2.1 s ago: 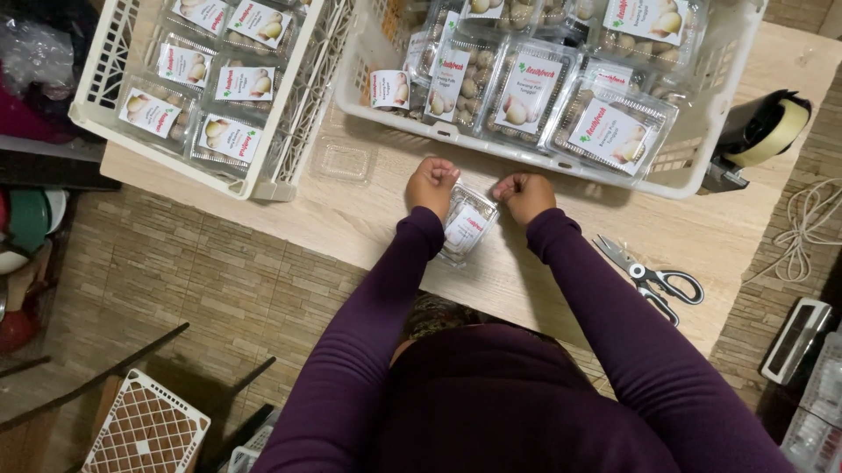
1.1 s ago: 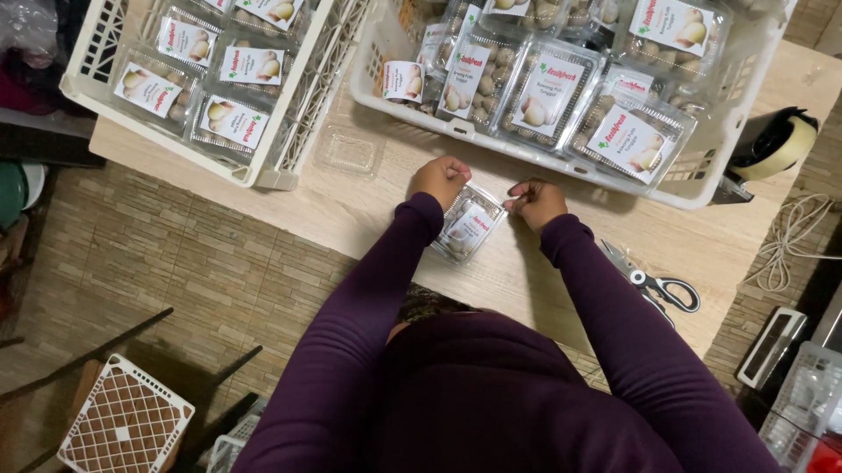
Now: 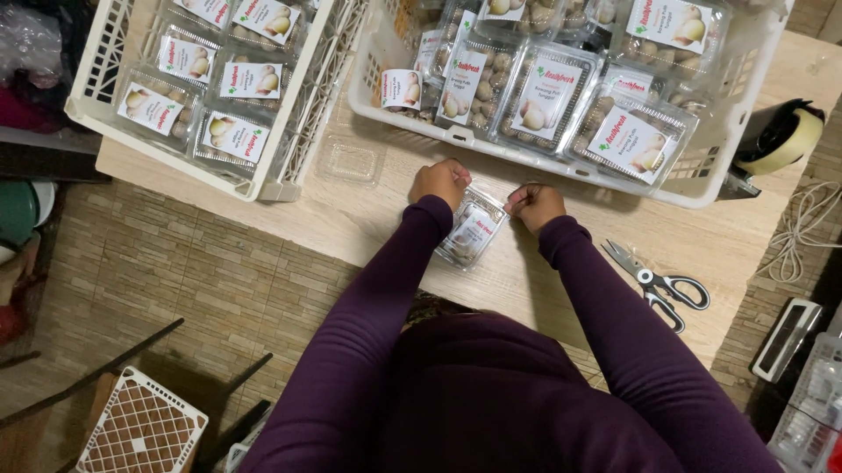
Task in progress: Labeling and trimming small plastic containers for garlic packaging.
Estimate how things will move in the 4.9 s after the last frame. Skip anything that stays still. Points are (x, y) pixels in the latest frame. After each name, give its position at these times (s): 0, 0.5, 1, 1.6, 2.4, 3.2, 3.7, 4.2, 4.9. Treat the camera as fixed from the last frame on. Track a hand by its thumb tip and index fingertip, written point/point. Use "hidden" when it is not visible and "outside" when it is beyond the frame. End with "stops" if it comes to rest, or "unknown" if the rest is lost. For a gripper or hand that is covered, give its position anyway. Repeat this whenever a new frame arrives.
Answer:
clear labeled garlic container: (472, 229) (474, 229) (476, 231) (477, 238) (481, 246) (490, 243) (480, 216) (543, 189) (576, 176)
black and white scissors: (647, 277) (647, 277) (647, 277) (647, 277) (647, 277) (647, 277) (647, 277) (640, 274) (658, 235)
left hand: (463, 184)/(468, 182) (464, 185)/(461, 177) (454, 183)/(449, 173) (484, 223)/(485, 197) (480, 206)/(479, 207) (442, 216)/(438, 230) (488, 247)/(497, 240) (538, 197)/(533, 177) (575, 180)/(565, 158)
right hand: (509, 208)/(508, 206) (510, 209)/(507, 210) (517, 207)/(518, 194) (500, 218)/(502, 202) (494, 211)/(495, 211) (513, 210)/(514, 216) (539, 225)/(533, 238) (659, 315)/(670, 279) (663, 277)/(647, 238)

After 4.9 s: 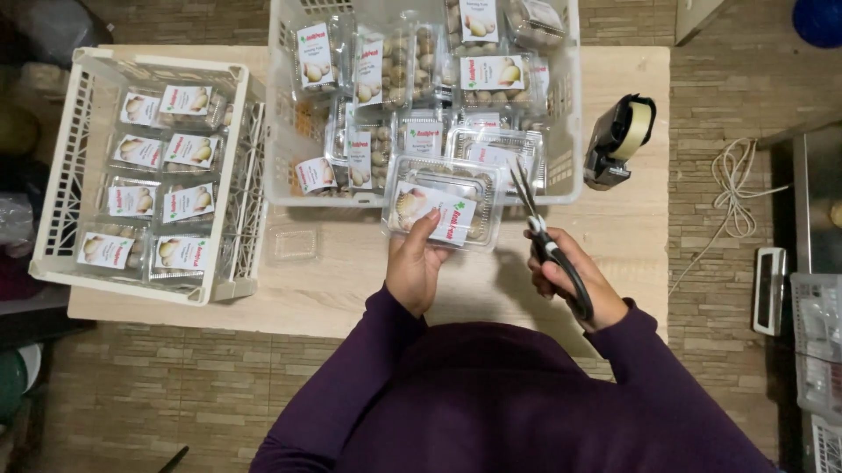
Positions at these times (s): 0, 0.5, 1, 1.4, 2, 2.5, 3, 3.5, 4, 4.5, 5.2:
clear labeled garlic container: (442, 205) (439, 212) (445, 211) (440, 208) (434, 203) (432, 208) (449, 227) (458, 234) (444, 238) (434, 247) (468, 214)
black and white scissors: (539, 231) (521, 219) (522, 217) (523, 222) (519, 226) (526, 215) (505, 213) (509, 212) (507, 213) (505, 218) (554, 155)
left hand: (435, 209)/(435, 193) (435, 217)/(432, 197) (442, 218)/(436, 200) (435, 214)/(429, 198) (427, 207)/(421, 194) (427, 207)/(420, 195) (443, 211)/(445, 202) (455, 221)/(456, 214) (434, 226)/(441, 217) (434, 231)/(445, 219) (391, 181)/(452, 206)
right hand: (543, 264)/(530, 237) (528, 250)/(512, 229) (528, 246)/(512, 226) (532, 249)/(517, 233) (530, 254)/(515, 238) (530, 243)/(517, 231) (510, 237)/(498, 219) (511, 232)/(498, 217) (516, 235)/(504, 225) (519, 243)/(509, 232) (515, 204)/(530, 172)

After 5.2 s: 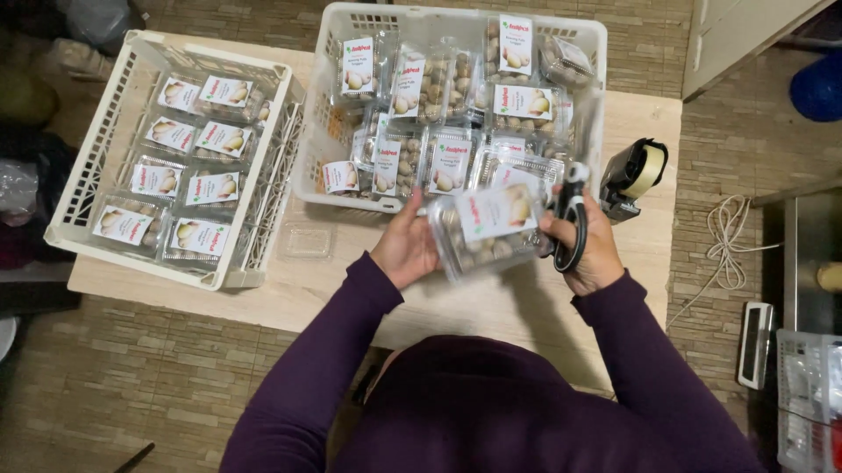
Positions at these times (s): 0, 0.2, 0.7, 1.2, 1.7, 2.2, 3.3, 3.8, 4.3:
clear labeled garlic container: (489, 226) (502, 191) (504, 192) (498, 191) (495, 194) (492, 196) (464, 238) (468, 240) (463, 245)
black and white scissors: (575, 181) (600, 180) (597, 187) (597, 188) (593, 190) (563, 198) (522, 222) stops
left hand: (422, 186)/(476, 217) (427, 201)/(463, 193) (474, 217)/(464, 174) (464, 210)/(466, 187) (462, 219)/(462, 193) (454, 206)/(450, 191) (445, 216)/(452, 209) (449, 220)/(456, 212) (445, 220)/(452, 216)
right hand: (535, 222)/(551, 194) (541, 215)/(572, 186) (540, 220)/(571, 192) (537, 224)/(569, 194) (535, 227)/(567, 196) (525, 236)/(546, 206) (526, 258)/(514, 234) (523, 258)/(514, 236) (525, 260)/(515, 241)

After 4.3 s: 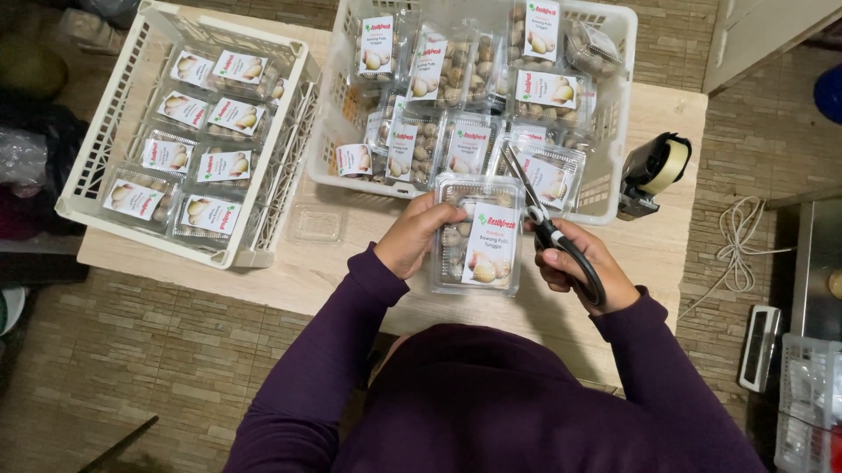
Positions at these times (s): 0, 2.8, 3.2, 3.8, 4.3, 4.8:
clear labeled garlic container: (478, 235) (155, 141) stops
clear labeled garlic container: (379, 45) (379, 45) (379, 45) (378, 39) (363, 52) (410, 150)
black and white scissors: (539, 219) hidden hidden (597, 304) (593, 294) (593, 294)
left hand: (461, 209)/(468, 206) (124, 160)/(53, 147) (255, 141)/(242, 122) (369, 70)/(376, 73) (336, 83)/(337, 72) (366, 166)/(375, 153)

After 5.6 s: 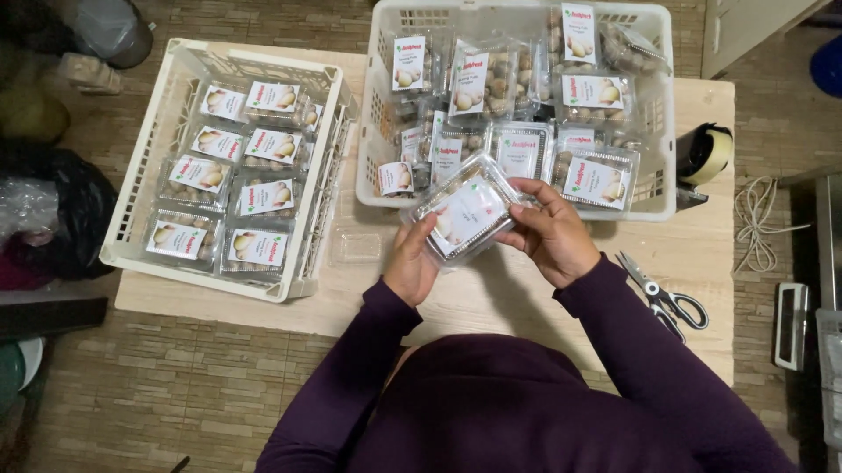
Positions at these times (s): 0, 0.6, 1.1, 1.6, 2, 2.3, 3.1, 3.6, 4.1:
clear labeled garlic container: (466, 212) (462, 244) (457, 241) (448, 284) (451, 276) (460, 283) (460, 271) stops
left hand: (439, 207)/(442, 198) (448, 249)/(445, 221) (441, 246)/(437, 218) (448, 283)/(437, 267) (444, 278)/(433, 253) (472, 266)/(478, 255) (463, 234)/(462, 234) (467, 237)/(467, 238) (461, 233)/(464, 234)
right hand: (515, 207)/(511, 181) (517, 224)/(507, 214) (519, 238)/(517, 233) (505, 271)/(503, 272) (487, 296)/(485, 299) (495, 275)/(491, 277) (479, 245)/(475, 242) stops

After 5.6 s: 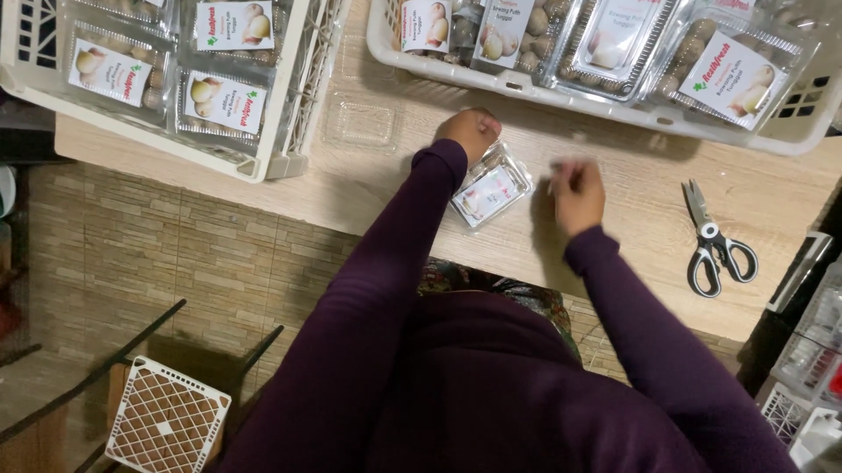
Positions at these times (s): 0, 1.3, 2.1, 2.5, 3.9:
clear labeled garlic container: (491, 187) (498, 175) (496, 178) (486, 171) (490, 162)
black and white scissors: (710, 233) (710, 233) (710, 233) (712, 234) (755, 216)
left hand: (493, 134)/(500, 132) (514, 212)/(512, 220) (497, 222)/(496, 224) (465, 209)/(466, 213) (823, 130)/(828, 131)
right hand: (551, 176)/(552, 171) (522, 225)/(527, 220) (566, 223)/(567, 216) (682, 255)/(715, 237) outside

